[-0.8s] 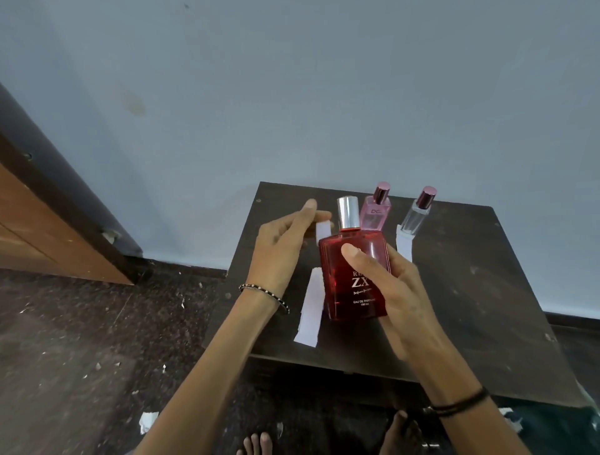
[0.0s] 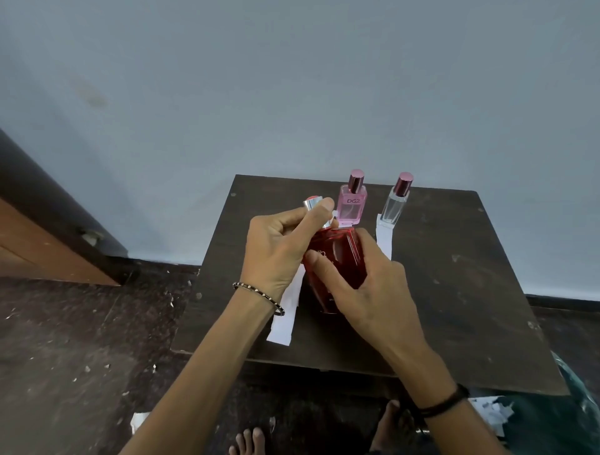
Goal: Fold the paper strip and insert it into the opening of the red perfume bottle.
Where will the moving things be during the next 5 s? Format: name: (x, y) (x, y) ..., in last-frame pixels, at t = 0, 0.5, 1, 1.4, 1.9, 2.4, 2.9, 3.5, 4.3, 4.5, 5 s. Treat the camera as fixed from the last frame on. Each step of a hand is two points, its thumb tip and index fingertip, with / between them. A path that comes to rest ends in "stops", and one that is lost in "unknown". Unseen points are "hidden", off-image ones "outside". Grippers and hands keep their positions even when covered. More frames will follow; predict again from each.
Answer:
red perfume bottle: (336, 267) (336, 271) (337, 287) (350, 282) (352, 264) (351, 263) (354, 262) (385, 262) (353, 274) (357, 278) (361, 284)
silver perfume cap: (316, 207) (317, 210) (295, 207) (295, 210) (309, 216) (314, 216) (314, 218) (304, 209) (331, 215) (333, 217) (336, 222)
small folded white paper strip: hidden hidden (304, 227) (309, 224) (327, 229) (331, 234) (332, 237) (325, 220) (351, 221) (355, 224) hidden
left hand: (329, 202)/(334, 218) (328, 205)/(333, 222) (305, 195)/(312, 210) (299, 197)/(309, 207) (315, 202)/(325, 214) (315, 202)/(333, 218) (316, 204)/(332, 216) (303, 194)/(319, 204) (334, 203)/(349, 221) (341, 211)/(351, 232) (351, 219)/(356, 236)
right hand: (313, 256)/(327, 224) (318, 252)/(327, 236) (323, 261)/(310, 248) (346, 265)/(316, 232) (336, 268)/(341, 208) (321, 269)/(343, 217) (324, 270)/(347, 218) (384, 241)/(369, 224) (346, 247)/(343, 238) (349, 251)/(345, 242) (351, 258)/(349, 253)

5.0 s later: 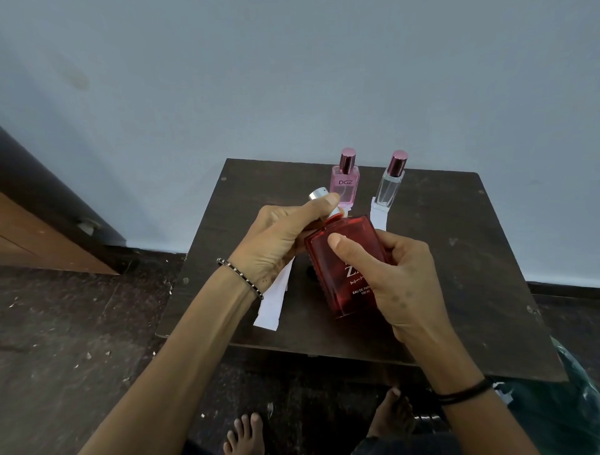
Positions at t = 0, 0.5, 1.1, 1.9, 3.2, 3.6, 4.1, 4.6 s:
red perfume bottle: (349, 265) (359, 260) (438, 245) (477, 176) (455, 184) stops
silver perfume cap: (325, 203) (338, 199) (453, 180) (509, 128) (480, 144) stops
left hand: (339, 198)/(346, 217) (348, 194)/(353, 216) (383, 247)/(394, 237) (442, 215)/(443, 217) (428, 221)/(430, 219) (434, 237)/(434, 231) (362, 257)/(367, 250) (239, 273)/(249, 258)
right hand: (337, 238)/(337, 234) (348, 232)/(347, 229) (439, 218)/(430, 209) (477, 165)/(480, 149) (454, 187)/(462, 158) (451, 226)/(480, 197) (381, 268)/(394, 247) (255, 301)/(251, 273)

